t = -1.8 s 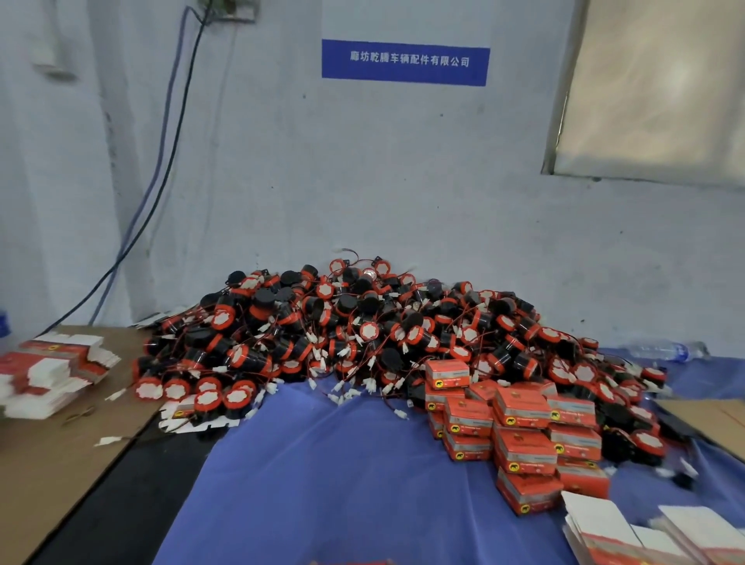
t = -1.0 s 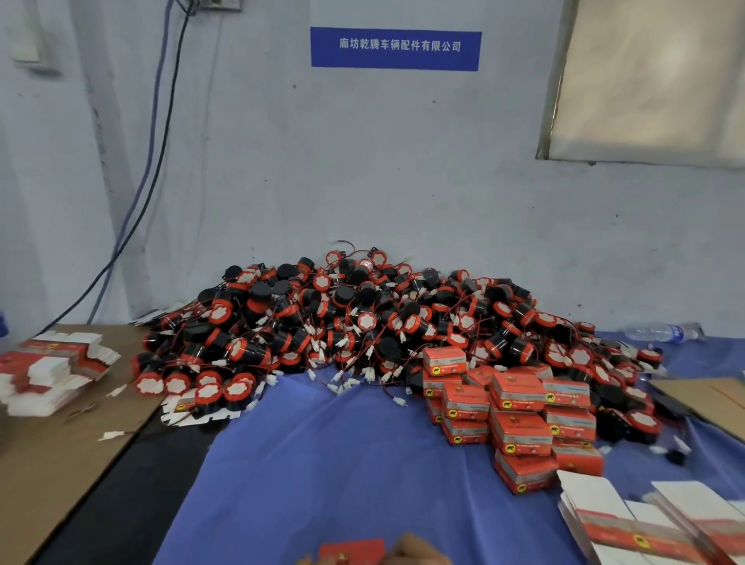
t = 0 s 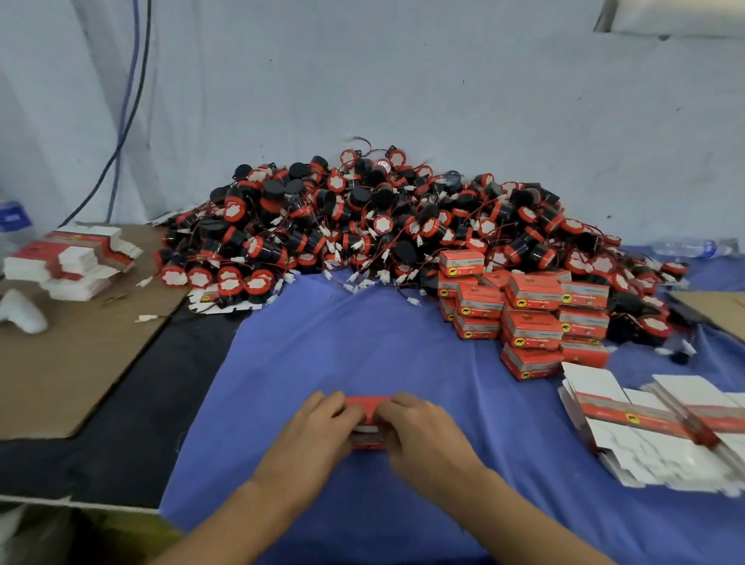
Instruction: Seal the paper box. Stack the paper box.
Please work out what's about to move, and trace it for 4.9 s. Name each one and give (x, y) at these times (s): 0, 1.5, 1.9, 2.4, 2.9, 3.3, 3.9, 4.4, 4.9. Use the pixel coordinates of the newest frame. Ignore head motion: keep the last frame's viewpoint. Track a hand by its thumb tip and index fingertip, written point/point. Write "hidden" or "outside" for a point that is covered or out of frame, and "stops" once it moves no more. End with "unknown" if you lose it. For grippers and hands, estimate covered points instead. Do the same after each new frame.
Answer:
red paper box: (368, 421) (363, 424) (361, 421) (366, 427) (366, 426) (368, 426) (449, 316) (479, 275) (482, 278)
left hand: (355, 432)/(371, 418) (344, 438)/(368, 425) (337, 427)/(334, 421) (345, 437)/(351, 426) (349, 446)/(360, 429) (356, 446)/(368, 436) (441, 322)/(429, 309) (468, 282)/(464, 282) (609, 389)/(615, 363)
right hand: (393, 423)/(381, 422) (388, 422)/(376, 422) (382, 425)/(390, 412) (387, 433)/(385, 429) (398, 437)/(387, 427) (396, 444)/(384, 433) (458, 363)/(473, 308) (466, 300)/(486, 270) (626, 391)/(603, 358)

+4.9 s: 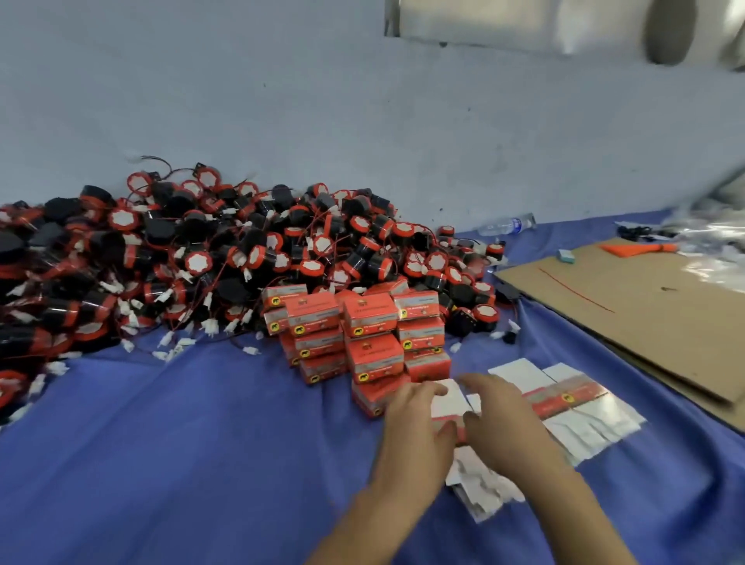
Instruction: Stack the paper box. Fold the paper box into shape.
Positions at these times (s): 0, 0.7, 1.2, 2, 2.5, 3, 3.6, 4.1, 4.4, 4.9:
red paper box: (456, 425) (459, 423) outside outside outside outside outside outside outside outside
left hand: (451, 420)/(452, 388) (426, 424)/(419, 402) outside outside unknown
right hand: (469, 412)/(444, 380) (458, 425)/(468, 414) (196, 542)/(266, 549) outside outside outside outside outside outside outside

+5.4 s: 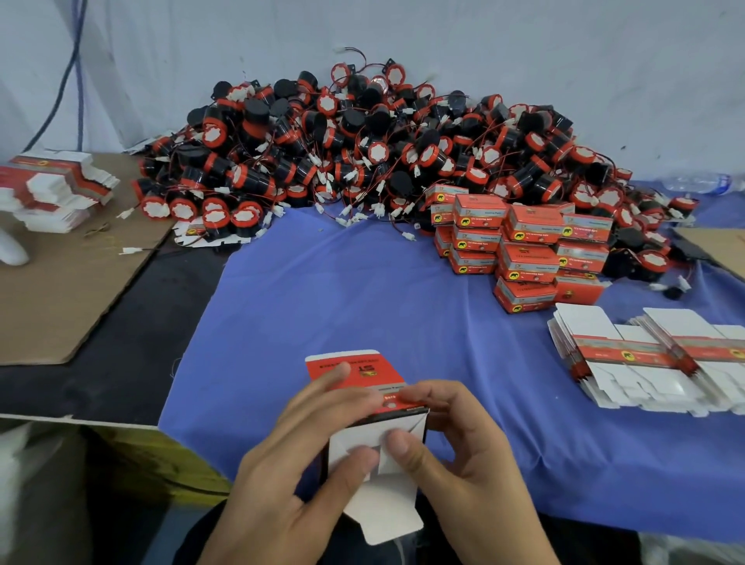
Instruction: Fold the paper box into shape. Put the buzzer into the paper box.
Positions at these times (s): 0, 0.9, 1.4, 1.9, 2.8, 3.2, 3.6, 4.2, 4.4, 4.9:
red paper box: (370, 431) (377, 416) (387, 417) (398, 418) (370, 383) hidden hidden hidden hidden (367, 373)
black and red buzzer: (402, 183) (402, 183) (402, 183) (402, 183) (402, 183) (402, 183) (402, 183) (388, 176) (354, 176) (325, 234)
left hand: (374, 453)/(385, 395) (368, 441)/(378, 378) unknown
right hand: (384, 439)/(401, 403) (369, 469)/(393, 406) unknown

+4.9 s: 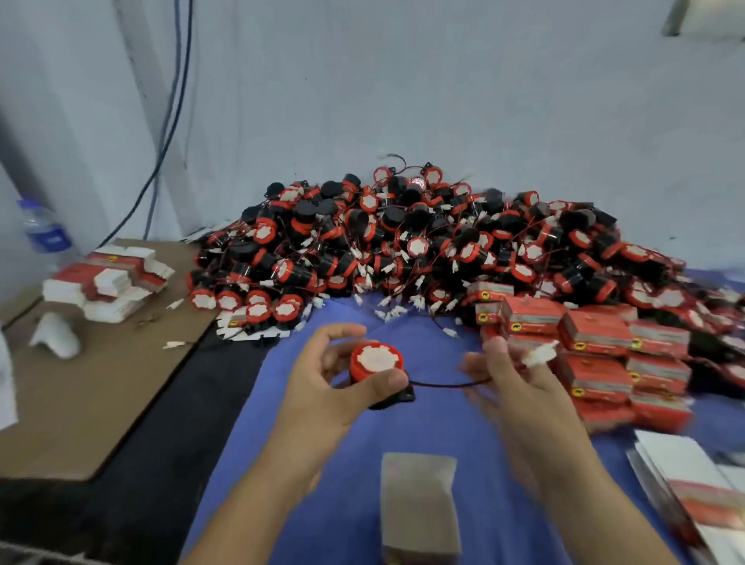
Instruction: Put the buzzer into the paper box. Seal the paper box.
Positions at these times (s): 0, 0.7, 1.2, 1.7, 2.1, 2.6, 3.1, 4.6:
red paper box: (419, 518) (419, 518) (409, 516) (406, 498) (401, 500) (402, 504) (405, 509) (395, 518)
black and red buzzer: (380, 372) (406, 535) (397, 524) hidden hidden hidden (409, 522) hidden
left hand: (404, 377)/(369, 332) (423, 542)/(416, 523) (402, 539)/(412, 507) (396, 554)/(404, 543) (398, 549)/(357, 478) (392, 546)/(371, 497) (402, 551)/(397, 511) (374, 527)/(380, 492)
right hand: (487, 345)/(476, 349) (427, 497)/(414, 521) (433, 480)/(431, 484) (379, 499)/(395, 533) (387, 504)/(394, 506) (384, 521)/(380, 519) (430, 500)/(414, 496) (420, 530)/(409, 496)

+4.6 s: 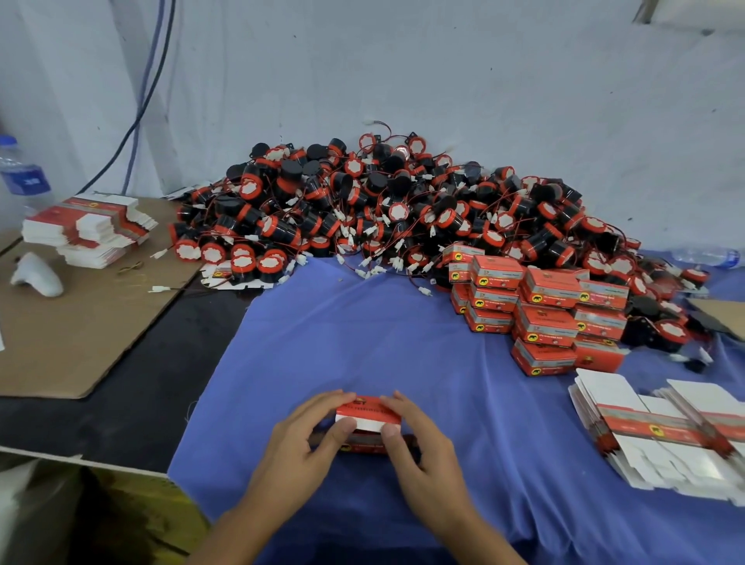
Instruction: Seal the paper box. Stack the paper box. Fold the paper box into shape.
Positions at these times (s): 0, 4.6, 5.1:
red paper box: (367, 424) (493, 328) (493, 328)
red paper box: (648, 428) hidden (374, 404)

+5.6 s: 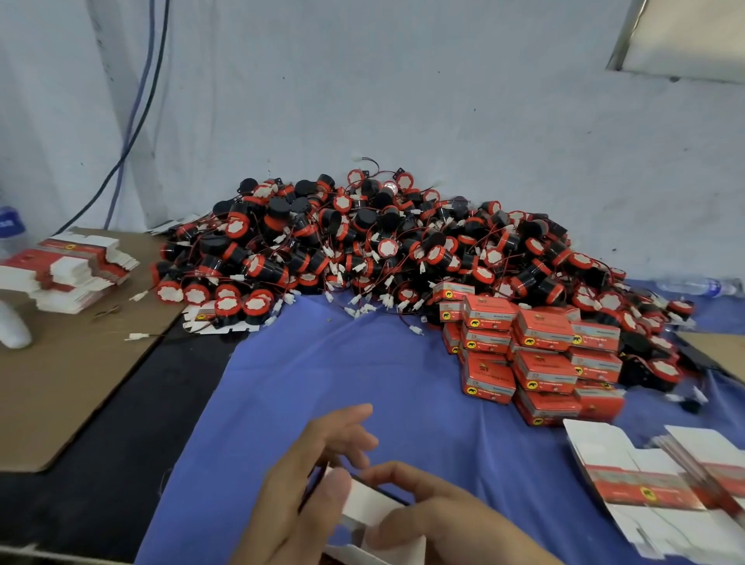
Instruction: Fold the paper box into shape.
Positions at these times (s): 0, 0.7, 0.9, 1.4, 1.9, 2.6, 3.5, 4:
red paper box: (367, 518) (363, 493) (366, 508) (362, 496) (373, 499) (399, 490) (385, 441) (370, 468)
left hand: (362, 440)/(377, 426) (354, 487)/(361, 454) (360, 494)/(373, 460) (356, 474)/(367, 459) (355, 504)/(379, 480) (337, 496)/(363, 482) (362, 469)/(347, 413) (357, 438)/(336, 410)
right hand: (379, 553)/(346, 494) (391, 521)/(370, 463) (382, 524)/(380, 461) (376, 511)/(394, 476) (369, 516)/(390, 453) (386, 507)/(427, 427) (393, 488)/(390, 466) (413, 450)/(404, 454)

